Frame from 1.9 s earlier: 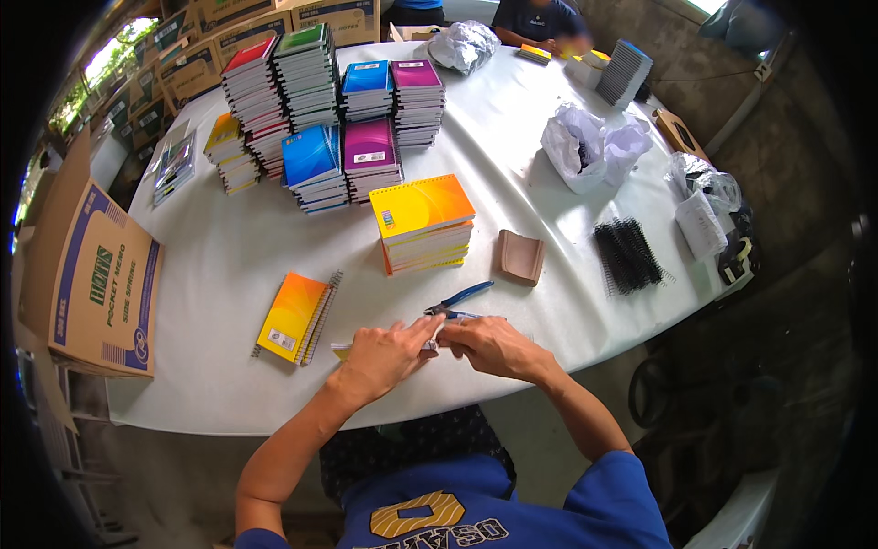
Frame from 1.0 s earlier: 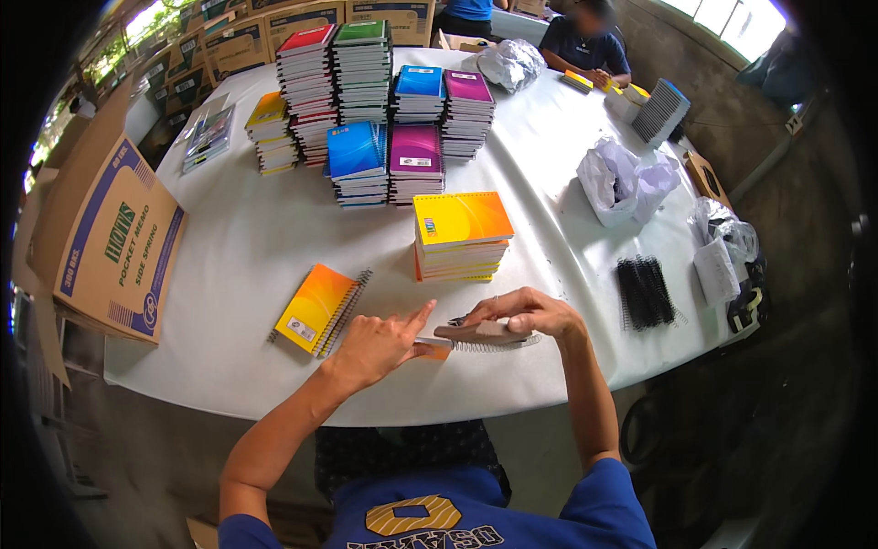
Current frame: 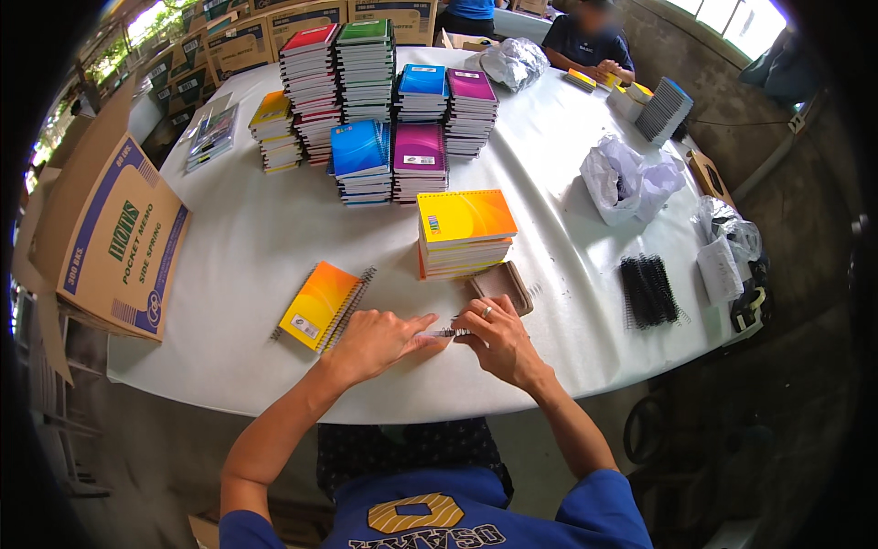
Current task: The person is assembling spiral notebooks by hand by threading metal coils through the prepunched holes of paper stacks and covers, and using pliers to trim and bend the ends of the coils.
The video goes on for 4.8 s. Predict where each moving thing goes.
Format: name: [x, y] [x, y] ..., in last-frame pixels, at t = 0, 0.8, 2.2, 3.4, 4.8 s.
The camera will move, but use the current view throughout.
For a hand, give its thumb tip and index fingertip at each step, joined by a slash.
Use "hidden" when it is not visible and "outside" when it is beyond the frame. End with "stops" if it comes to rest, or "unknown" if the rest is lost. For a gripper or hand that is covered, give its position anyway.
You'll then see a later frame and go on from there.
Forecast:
yellow-orange notebook: [423, 340] [420, 342] [420, 351] [407, 336] [407, 309]
black spiral coil: [469, 334] [497, 336] [491, 363] [446, 348] [415, 302]
brown rubber pad: [502, 287] [502, 287] [470, 335] [436, 324] [619, 279]
left hand: [432, 346]/[432, 318] [430, 344]/[428, 319] [420, 358]/[428, 310] [407, 337]/[387, 275] [399, 330]/[396, 291]
right hand: [461, 339]/[458, 328] [455, 337]/[457, 325] [492, 351]/[461, 330] [469, 332]/[447, 319] [484, 329]/[485, 298]

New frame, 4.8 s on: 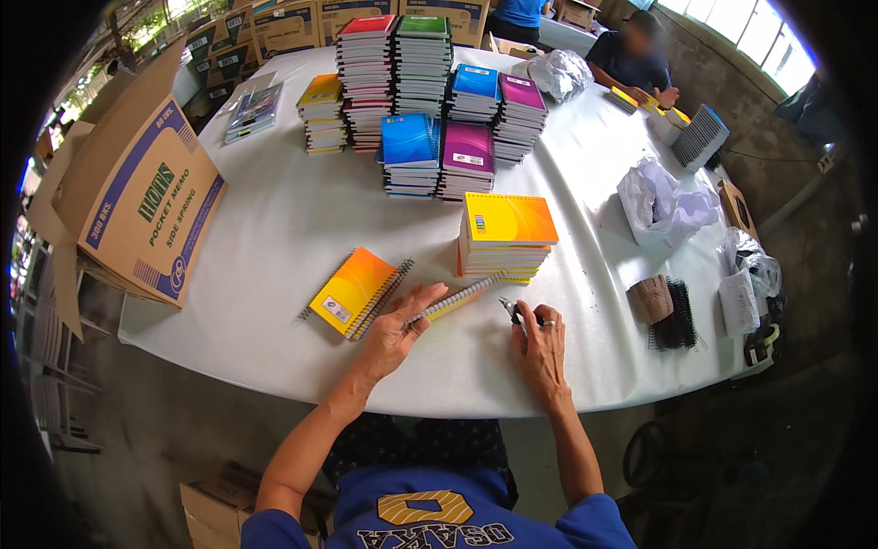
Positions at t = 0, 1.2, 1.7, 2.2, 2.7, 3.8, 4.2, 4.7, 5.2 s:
yellow-orange notebook: [446, 303] [369, 277] [351, 284] [366, 275] [354, 284] stops
yellow-orange notebook: [509, 220] [509, 220] [509, 220] [527, 218] [440, 346] [449, 352] [457, 354] [465, 344] [464, 341]
black spiral coil: [457, 298] [374, 265] [331, 266] [331, 270] stops
black spiral coil: hidden hidden hidden hidden hidden hidden [646, 319] [507, 341] [511, 343]
left hand: [434, 323]/[434, 285] [351, 293]/[359, 259] [336, 285]/[340, 261] [378, 278]/[372, 231] [427, 348]/[392, 281] [449, 361]/[471, 323] [463, 362]/[475, 319] [468, 354]/[484, 317] [472, 349]/[486, 311]
right hand: [513, 333]/[518, 302] [469, 336]/[485, 284] [379, 324]/[359, 309] [553, 214]/[559, 222] [472, 352]/[475, 343] [632, 278]/[648, 271] [648, 286]/[651, 281] [492, 347]/[495, 334] [496, 347]/[497, 336]

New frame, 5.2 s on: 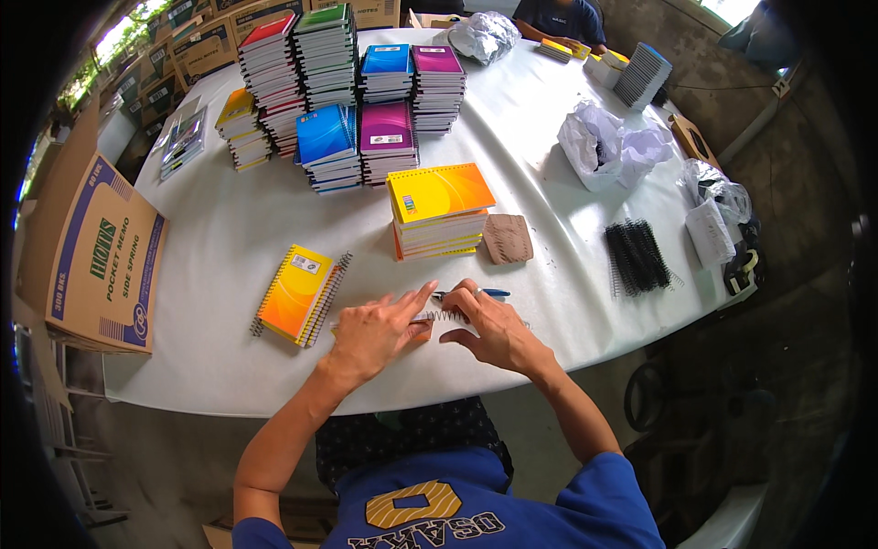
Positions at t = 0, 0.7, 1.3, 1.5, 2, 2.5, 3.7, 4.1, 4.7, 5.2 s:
yellow-orange notebook: [416, 325] [426, 359] [410, 350] [411, 347] [413, 343] [409, 338] [404, 328] [398, 313] [396, 299] [378, 293]
black spiral coil: [464, 318] [471, 370] [474, 350] [472, 345] [478, 351] [449, 342] [413, 326] [403, 297] [404, 291] [394, 296]
blue-handled pliers: [460, 295] [460, 295] [460, 295] [460, 295] [460, 295] [460, 295] [460, 295] [460, 295] [412, 342] [413, 346]
brown rubber pad: [508, 239] [514, 234] [536, 252] [466, 330] [447, 322] [440, 317] [395, 306] [532, 245] stops
left hand: [426, 332]/[432, 289] [450, 370]/[468, 330] [401, 363]/[418, 301] [403, 357]/[414, 295] [410, 353]/[410, 301] [402, 345]/[409, 291] [393, 329]/[353, 257] [384, 315]/[388, 283] [394, 322]/[387, 284] [378, 321]/[374, 280]
right hand: [449, 325]/[447, 314] [518, 243]/[519, 202] [544, 283]/[524, 248] [502, 322]/[474, 310] [470, 340]/[439, 318] [454, 328]/[429, 312] [413, 310]/[401, 297] [525, 267]/[525, 245] [422, 365]/[404, 335] [435, 351]/[416, 336]

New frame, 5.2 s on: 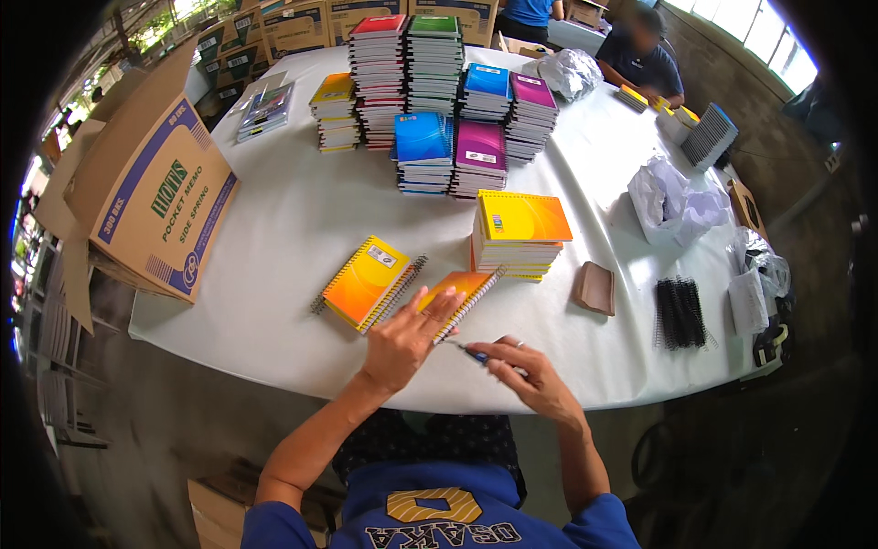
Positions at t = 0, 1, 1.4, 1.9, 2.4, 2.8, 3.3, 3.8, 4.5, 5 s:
yellow-orange notebook: [450, 299] [366, 279] stops
yellow-orange notebook: [524, 217] [508, 277] [458, 327] [467, 323] [469, 341] [473, 340] [467, 333] [475, 332] [469, 343] [471, 346]
black spiral coil: [468, 305] hidden hidden [392, 290] stops
black spiral coil: hidden hidden hidden hidden hidden [660, 301] [547, 317] [517, 333] [504, 347] [528, 364]
blue-handled pliers: [476, 354] [538, 324] stops
brown rubber pad: [594, 288] [594, 288] [594, 288] [594, 288] [594, 288] [594, 288] [594, 288] [594, 288] [594, 288] [524, 341]
left hand: [444, 325]/[452, 286] [456, 308]/[404, 231] [461, 339]/[422, 262] [489, 335]/[503, 297] [481, 350]/[495, 319] [485, 348]/[499, 314] [482, 342]/[498, 301] [486, 342]/[499, 302] [476, 354]/[490, 327] [475, 354]/[493, 297]
right hand: [493, 363]/[477, 346] [549, 283]/[557, 279] [484, 337]/[489, 327] [658, 292]/[662, 289] [657, 292]/[671, 284] [662, 289]/[666, 286] [552, 315]/[545, 303] [515, 338]/[505, 324] [517, 337]/[517, 326] [554, 339]/[529, 325]

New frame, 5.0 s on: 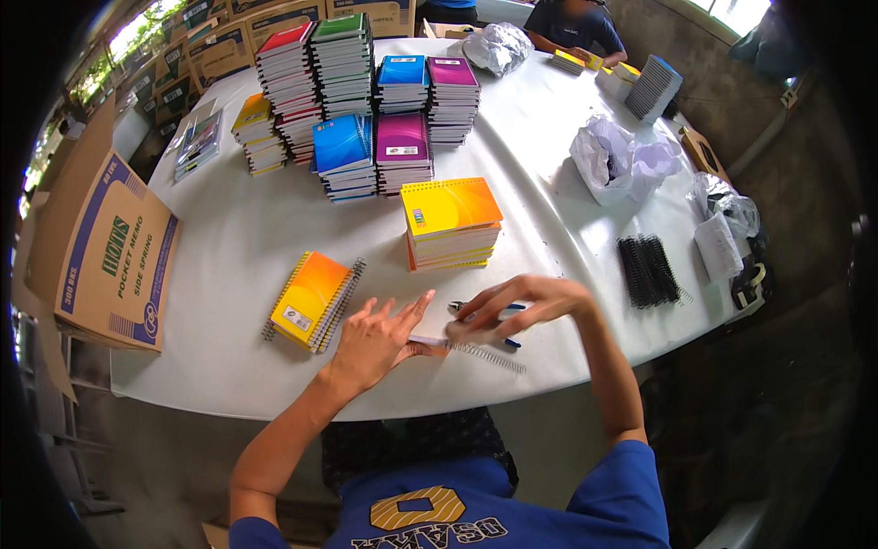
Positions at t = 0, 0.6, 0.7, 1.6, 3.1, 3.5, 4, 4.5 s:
yellow-orange notebook: [424, 346] [426, 333] [426, 333] [414, 327] [405, 302] [408, 302] [305, 268] [310, 292]
black spiral coil: [486, 355] [482, 336] [474, 324] [447, 325] [418, 307] [422, 305] [305, 266] [288, 275]
blue-handled pliers: [477, 314] [477, 314] [477, 314] [477, 314] [458, 341] [434, 367] [466, 305] [469, 311]
brown rubber pad: [476, 332] [462, 312] [451, 310] [433, 310] [542, 272] stops
left hand: [431, 353]/[437, 293] [424, 340]/[423, 287] [422, 338]/[421, 288] [410, 326]/[384, 250] [414, 333]/[405, 296] [415, 331]/[405, 294] [290, 304]/[290, 256] [289, 278]/[288, 251]
right hand: [507, 325]/[481, 314] [485, 319]/[458, 310] [481, 317]/[456, 308] [465, 304]/[444, 296] [459, 353]/[452, 322] [439, 369]/[425, 349] [454, 314]/[457, 276] [333, 332]/[310, 314]

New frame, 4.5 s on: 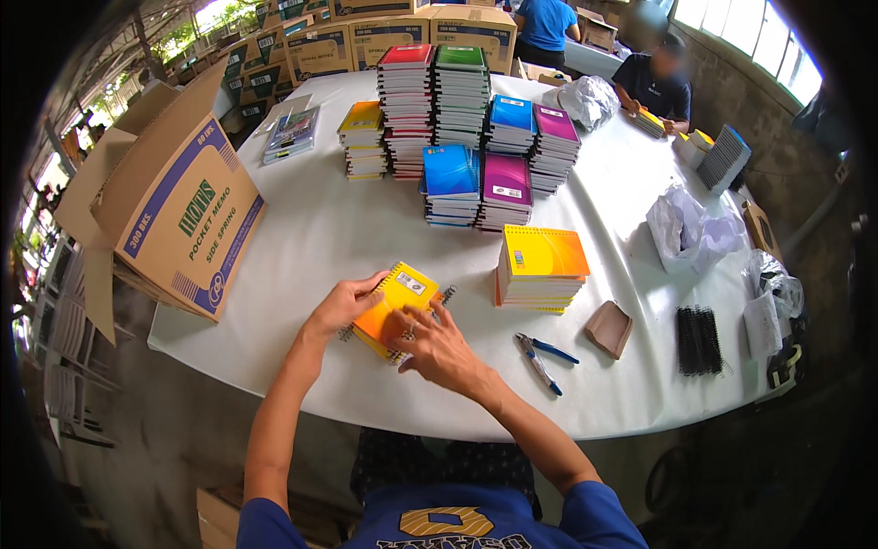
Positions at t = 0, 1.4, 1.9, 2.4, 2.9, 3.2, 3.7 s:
yellow-orange notebook: [545, 253] [514, 373] [502, 377] [499, 379] [483, 390] [482, 382] [492, 382]
black spiral coil: hidden hidden hidden [668, 334] [677, 336] [638, 327] [536, 373]
left hand: [377, 287]/[378, 261] [511, 382]/[521, 330] [493, 379]/[515, 347] [492, 382]/[512, 353] [494, 391]/[505, 364] [488, 385]/[497, 355] [495, 382]/[506, 349]
right hand: [411, 347]/[394, 326] [506, 381]/[507, 369] [671, 317]/[687, 315] [682, 315]/[684, 311] [681, 312]/[682, 307] [635, 319]/[631, 310] [523, 379]/[519, 368]

